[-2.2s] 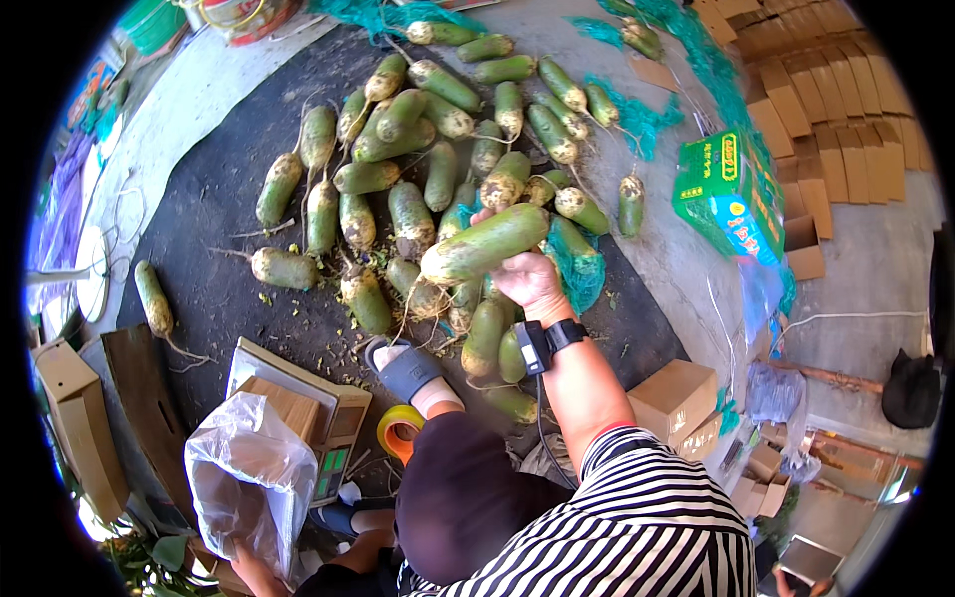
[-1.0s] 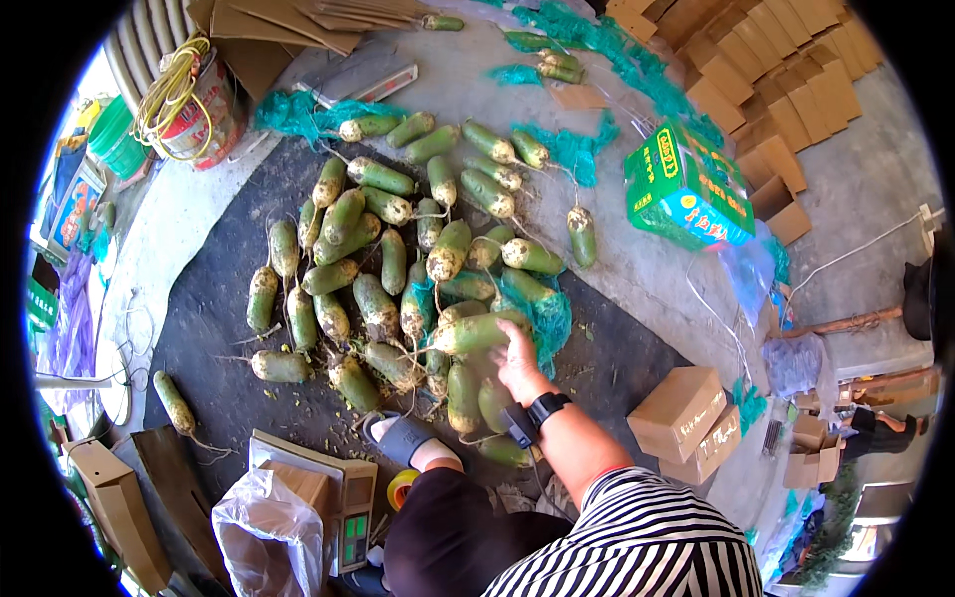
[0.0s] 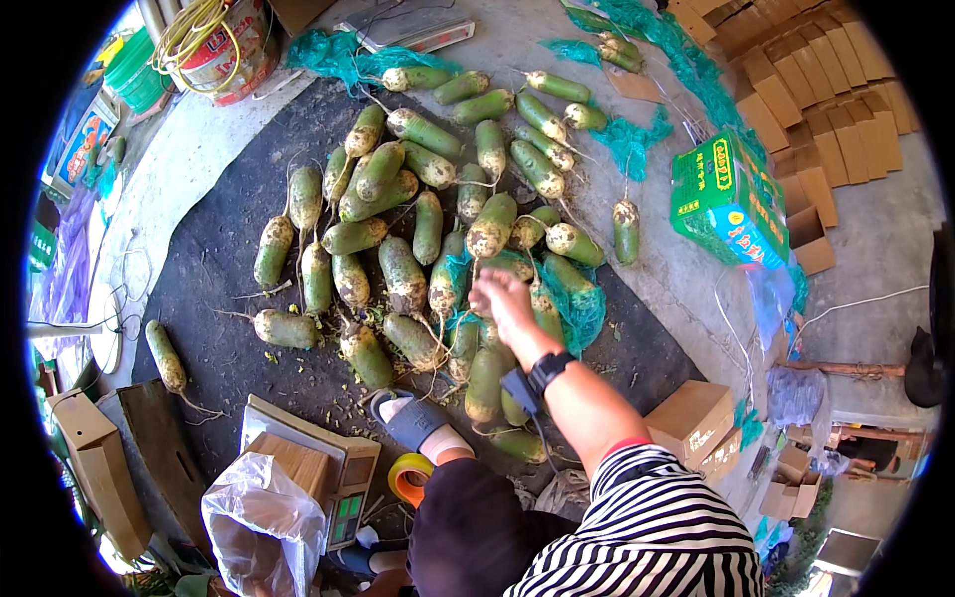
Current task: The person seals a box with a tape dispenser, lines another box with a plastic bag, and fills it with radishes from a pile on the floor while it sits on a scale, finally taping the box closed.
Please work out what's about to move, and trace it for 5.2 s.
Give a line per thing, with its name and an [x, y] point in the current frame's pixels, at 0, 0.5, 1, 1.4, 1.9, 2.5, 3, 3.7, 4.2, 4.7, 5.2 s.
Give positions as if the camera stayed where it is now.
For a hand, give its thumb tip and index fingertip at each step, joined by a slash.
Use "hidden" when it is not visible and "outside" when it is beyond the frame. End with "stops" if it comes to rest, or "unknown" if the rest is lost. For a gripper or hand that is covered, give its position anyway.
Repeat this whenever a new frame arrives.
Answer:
green radish: [491, 225] [491, 225] [502, 229] [486, 281] [269, 418] [282, 540] [313, 505] [303, 508] stops
cardboard box lined with plastic bag: [269, 510] [269, 514] [275, 515] [273, 510] [279, 501] [279, 516] [275, 542] [281, 494] [269, 511] [268, 519] [271, 519]
left hand: [259, 586]/[261, 580] [259, 589]/[259, 582] [267, 589]/[260, 579] [253, 574]/[257, 566] [256, 558]/[264, 553] [252, 551]/[268, 545] [250, 556]/[220, 550] [222, 550]/[225, 539] [224, 567]/[211, 557] [219, 575]/[208, 568] [221, 575]/[209, 567]
right hand: [482, 279]/[484, 273] [518, 263]/[526, 262] [514, 231]/[500, 235] [530, 297]/[466, 280] [350, 480]/[247, 342] [301, 539]/[272, 519] [328, 504]/[314, 482] [520, 270]/[515, 277] [535, 321]/[535, 322] [554, 240]/[561, 228] [606, 229]/[607, 233]

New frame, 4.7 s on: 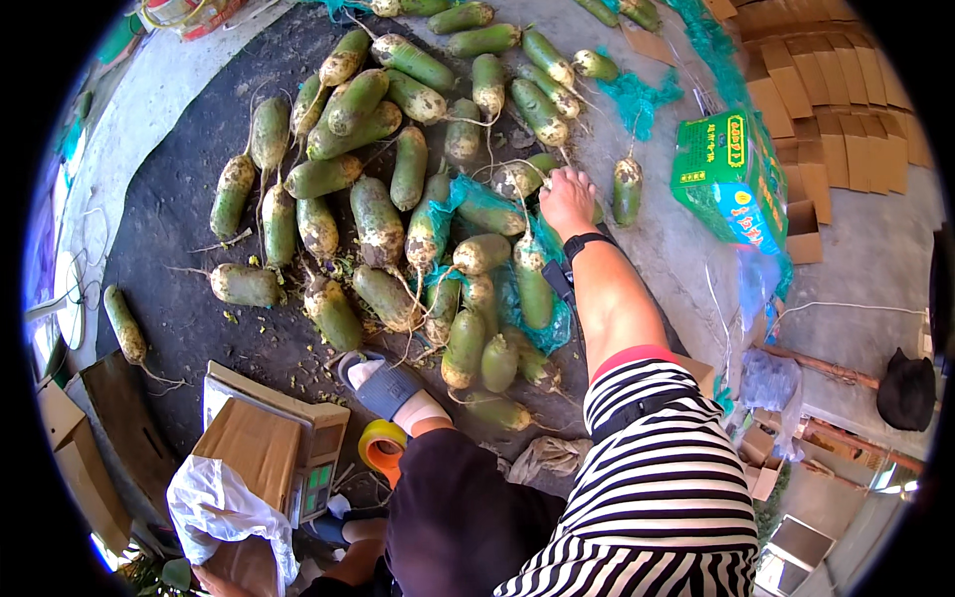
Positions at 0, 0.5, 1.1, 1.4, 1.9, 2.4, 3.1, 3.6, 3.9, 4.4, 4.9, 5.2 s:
green radish: [575, 200] [581, 202] [288, 473] outside [246, 492] [250, 478] [239, 481] stops
green radish: [533, 281] [533, 281] [533, 281] [533, 281] [533, 281] [533, 281] [533, 281] [533, 281] [533, 281] [532, 265] [582, 310] [640, 372]
cardboard box lined with plastic bag: [239, 493] [242, 492] [252, 464] [246, 506] [246, 527] [243, 528] [256, 490] [240, 467] [231, 473] [234, 482] [233, 479] [234, 467]
left hand: [199, 561]/[188, 554] [201, 561]/[190, 553] [207, 526]/[202, 516] [206, 537]/[208, 529] [210, 536]/[208, 524] [217, 541]/[205, 528] [210, 531]/[203, 521] [205, 528]/[187, 517] [200, 536]/[182, 524] [206, 552]/[188, 543] [204, 546]/[187, 537] [201, 535]/[183, 524]
right hand: [548, 191]/[557, 179] [611, 187]/[611, 191] [421, 347]/[402, 347] [202, 549]/[198, 551] [264, 458]/[269, 444] [262, 464]/[255, 446] [186, 515]/[168, 489] [621, 359]/[617, 362] [553, 383]/[552, 384] [518, 284]/[547, 270] [593, 299]/[569, 268] [653, 354]/[612, 283]

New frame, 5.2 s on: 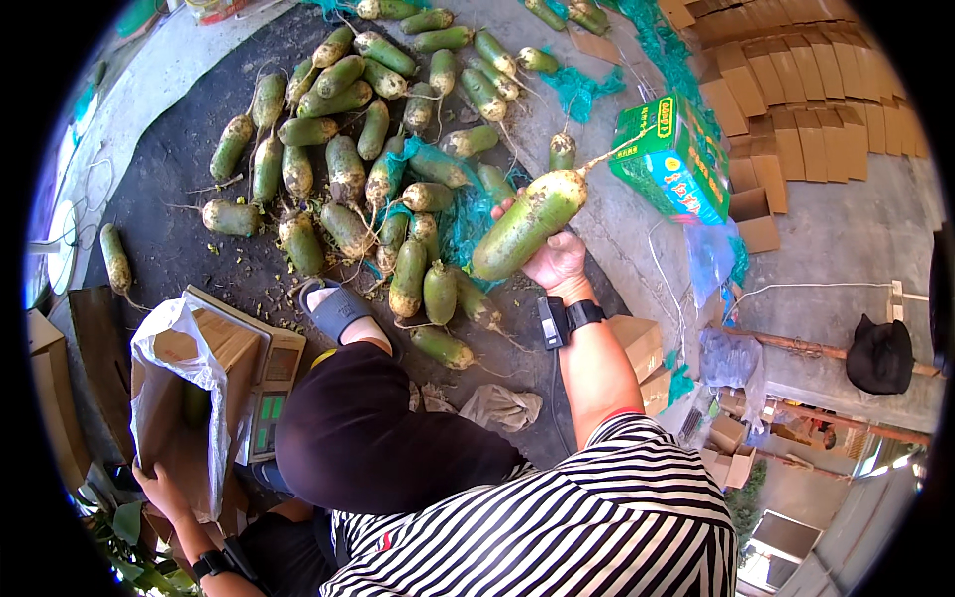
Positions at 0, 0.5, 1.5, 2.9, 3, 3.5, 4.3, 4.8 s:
green radish: [528, 224] [496, 223] [467, 181] [277, 249] [166, 345] [153, 461] [200, 379] [192, 408]
left hand: [152, 464]/[136, 453] [152, 462]/[135, 450] [155, 481]/[138, 471] [160, 459]/[143, 447] [162, 458]/[145, 446] [166, 448]/[155, 433] stops
right hand: [557, 242]/[520, 193] [511, 225]/[497, 216] [485, 191]/[470, 174] [341, 249]/[305, 192] [241, 351]/[192, 250] [156, 445]/[142, 411] [191, 365]/[199, 371] [197, 376]/[199, 359]

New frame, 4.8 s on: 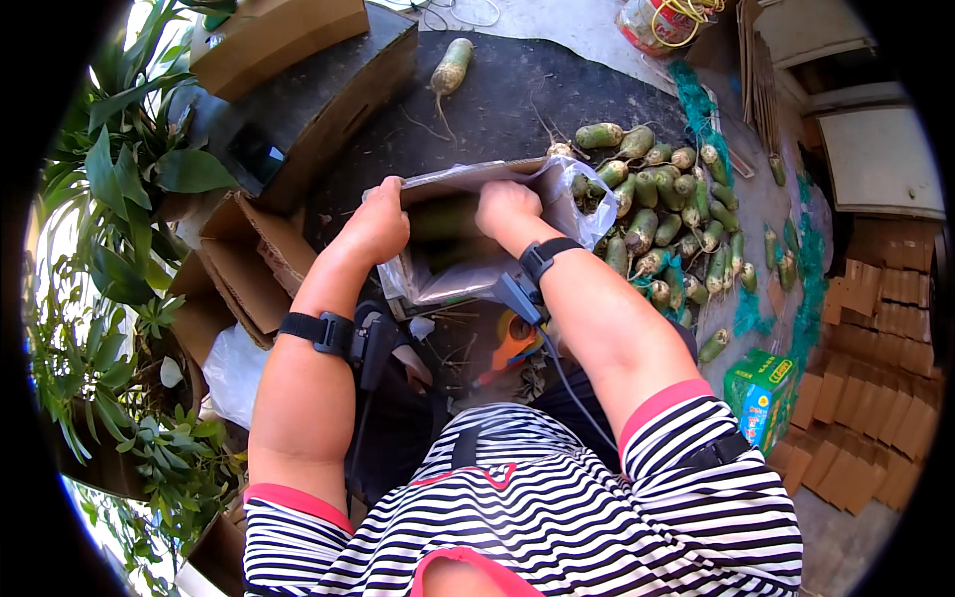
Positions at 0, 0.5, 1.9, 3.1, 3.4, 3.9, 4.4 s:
green radish: [448, 219] [448, 241] [464, 229] stops
green radish: [613, 328] [613, 328] [613, 328] [609, 330] [702, 288] [454, 239] [432, 234]
cardboard box lined with plastic bag: [485, 231] [488, 230] [444, 217] [458, 224] [479, 232] stops
left hand: [401, 213]/[399, 183] [401, 213]/[399, 186] [345, 195]/[340, 165] [353, 207]/[350, 175] [379, 214]/[376, 181] [415, 172]/[407, 188] [430, 185]/[403, 183]
right hand: [480, 213]/[489, 208] [490, 262]/[475, 233] [601, 370]/[598, 369] [602, 326]/[603, 336] [698, 301]/[693, 276] [493, 250]/[469, 213] [465, 241]/[450, 222]

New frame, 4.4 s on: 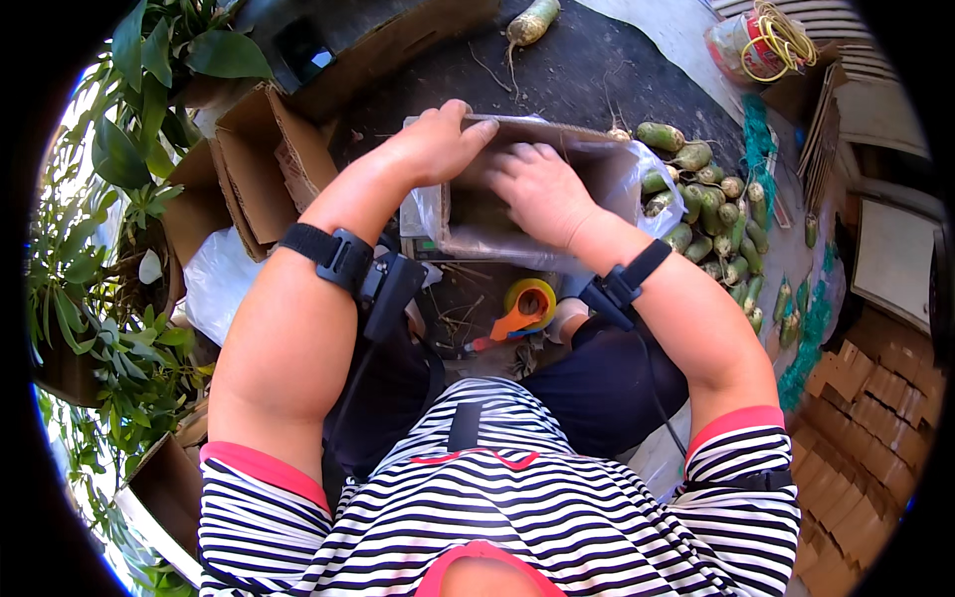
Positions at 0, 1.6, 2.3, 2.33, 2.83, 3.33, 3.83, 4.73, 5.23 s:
green radish: [475, 179] hidden [523, 218] [523, 218] [506, 212] [509, 210] [615, 216] [671, 391] [743, 336]
cardboard box lined with plastic bag: [530, 191] [529, 182] [529, 182] [532, 179] [525, 194] [527, 194] [521, 188] [534, 184] [506, 178]
left hand: [490, 125]/[458, 116] [400, 135]/[385, 126] [462, 200]/[468, 134] [463, 212]/[473, 145] [441, 271]/[438, 251] [435, 252]/[437, 252] [431, 243]/[428, 239] [428, 230]/[427, 218] [392, 227]/[389, 215]
right hand: [508, 197]/[498, 171] [767, 210]/[764, 215] [593, 192]/[579, 182] [572, 192]/[560, 184] [560, 202]/[556, 208] [567, 246]/[567, 230] [676, 237]/[675, 248] [669, 388]/[661, 391] [759, 346]/[751, 345]

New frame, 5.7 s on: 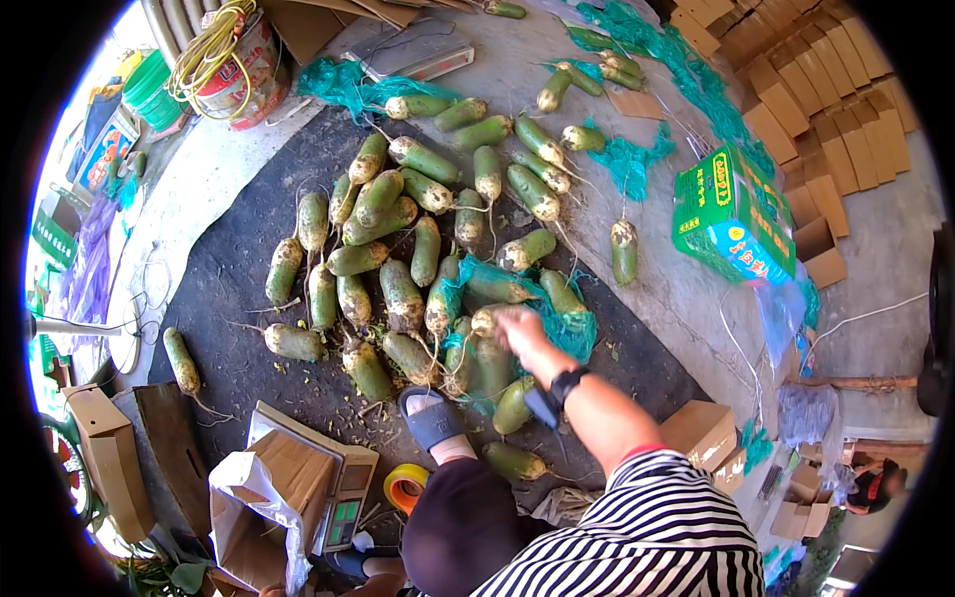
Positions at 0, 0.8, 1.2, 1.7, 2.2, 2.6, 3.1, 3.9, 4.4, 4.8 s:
green radish: [513, 406] [514, 397] [546, 382] [551, 361] [541, 388] hidden hidden hidden [545, 397] [545, 397]
left hand: outside/[281, 590] outside/[275, 584] outside/[276, 586] outside/[277, 585] [228, 592]/[214, 581] [206, 582]/[194, 570] [196, 583]/[188, 572] [219, 561]/[212, 550] [231, 573]/[225, 565] [232, 576]/[223, 568]
right hand: [495, 313]/[495, 318] [491, 416]/[522, 412] [537, 395]/[538, 382] [568, 375]/[575, 360] [551, 405]/[554, 389] [575, 404]/[576, 395] [570, 415]/[570, 408] [553, 429]/[553, 424] [561, 458]/[561, 451] [549, 455]/[548, 446]

